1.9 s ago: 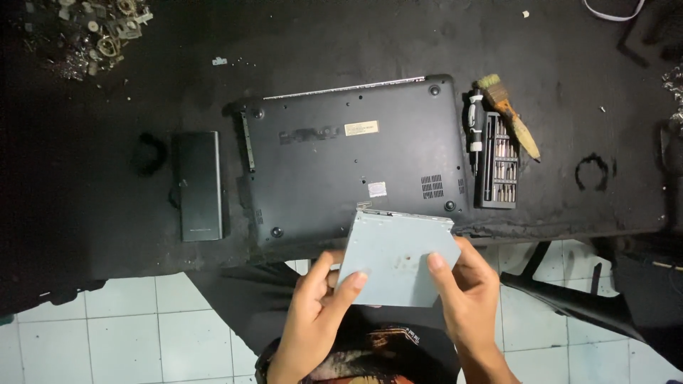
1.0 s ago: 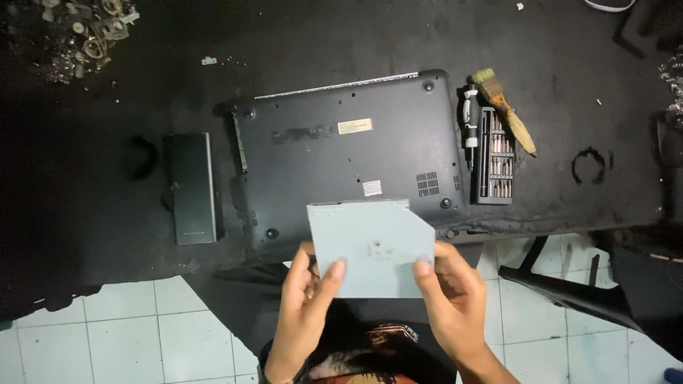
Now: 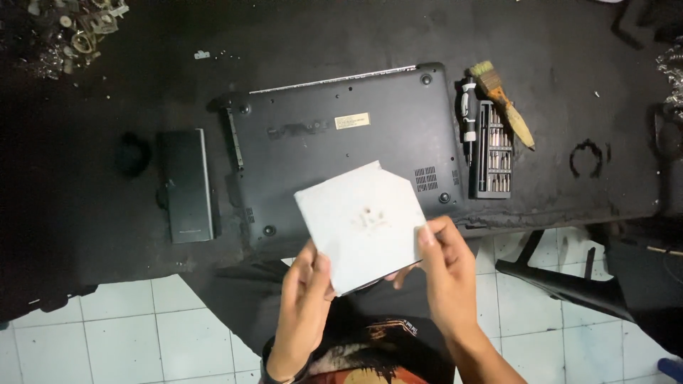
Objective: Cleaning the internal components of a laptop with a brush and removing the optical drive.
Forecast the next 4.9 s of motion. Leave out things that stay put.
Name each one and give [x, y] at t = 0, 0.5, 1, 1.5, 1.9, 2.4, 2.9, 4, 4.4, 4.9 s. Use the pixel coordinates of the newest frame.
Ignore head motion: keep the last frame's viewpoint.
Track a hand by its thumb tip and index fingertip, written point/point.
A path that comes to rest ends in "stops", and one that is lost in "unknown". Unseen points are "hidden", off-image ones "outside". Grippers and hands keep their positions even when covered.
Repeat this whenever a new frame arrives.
silver optical drive: [363, 226] [378, 235] [380, 222] [400, 249] [402, 255] [401, 244] [398, 241] [398, 252] [399, 251] [398, 241]
left hand: [322, 260]/[327, 221] [381, 293]/[373, 236] [380, 285]/[386, 257] [387, 297]/[396, 253] [410, 330]/[397, 248] [409, 315]/[389, 249] [404, 310]/[384, 254] [407, 338]/[384, 271] [406, 340]/[385, 269] [370, 309]/[369, 262]
right hand: [422, 234]/[412, 244] [410, 223]/[398, 246] [415, 230]/[405, 242] [378, 318]/[417, 220] [395, 313]/[413, 230] [397, 320]/[395, 278] [391, 321]/[388, 287] [390, 340]/[385, 305] [394, 328]/[384, 304] [387, 297]/[380, 291]

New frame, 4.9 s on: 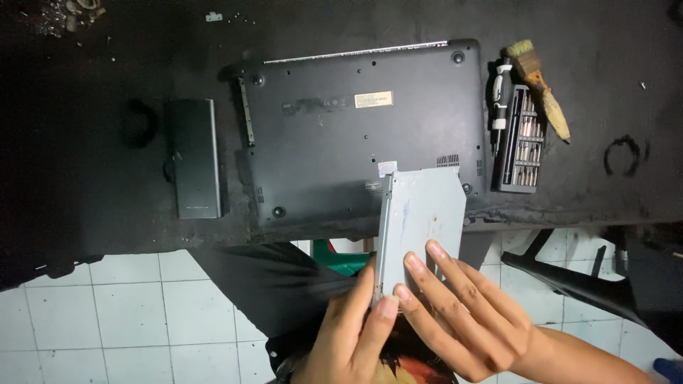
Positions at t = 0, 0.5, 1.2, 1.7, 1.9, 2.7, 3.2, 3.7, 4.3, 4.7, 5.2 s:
silver optical drive: [419, 235] [432, 236] [444, 259] [451, 270] [450, 264] [454, 275] [454, 276] [451, 277] [443, 277] [437, 284] [436, 292]
left hand: [385, 303]/[385, 254] [382, 298]/[381, 260] [400, 288]/[401, 249] [379, 300]/[403, 249] [373, 288]/[399, 244] [373, 307]/[417, 267] [375, 312]/[421, 273] [377, 313]/[421, 274] [393, 306]/[410, 279] [391, 306]/[411, 280] [383, 303]/[414, 282]
right hand: [406, 295]/[399, 288] [449, 281]/[467, 247] [478, 261]/[516, 234] [493, 281]/[535, 260] [501, 284]/[543, 269] [505, 282]/[535, 260] [509, 281]/[537, 259] [497, 271]/[531, 257] [479, 280]/[525, 268] [483, 284]/[487, 254] [488, 288]/[486, 272]

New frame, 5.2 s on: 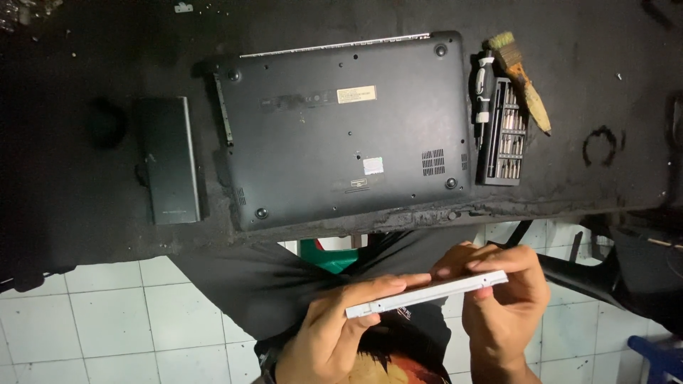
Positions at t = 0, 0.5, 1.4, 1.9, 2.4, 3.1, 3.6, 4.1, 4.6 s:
silver optical drive: [426, 294] [421, 288] [411, 297] [405, 272] [406, 269] [404, 241] [399, 232] [400, 172] [372, 144]
left hand: [373, 309]/[404, 285] [386, 303]/[396, 278] [359, 283]/[363, 272] [368, 287]/[362, 263] [373, 284]/[366, 262] [322, 242]/[362, 224] [353, 250]/[356, 225] [268, 298]/[285, 287] [230, 309]/[212, 302]
right hand: [478, 287]/[474, 271] [464, 280]/[468, 266] [441, 316]/[426, 286] [444, 268]/[434, 240] [445, 254]/[439, 249] [443, 220]/[432, 211] [436, 229]/[435, 215] [439, 171]/[431, 164] [403, 140]/[421, 118]

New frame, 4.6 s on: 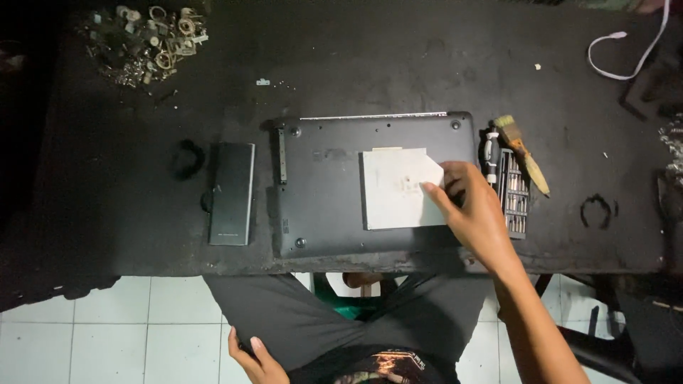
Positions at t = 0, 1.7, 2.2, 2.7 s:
black and white screwdriver: [492, 158] [314, 24] [291, 30] [292, 29]
right hand: [427, 188]/[441, 172] [298, 39]/outside [281, 49]/outside [283, 49]/outside

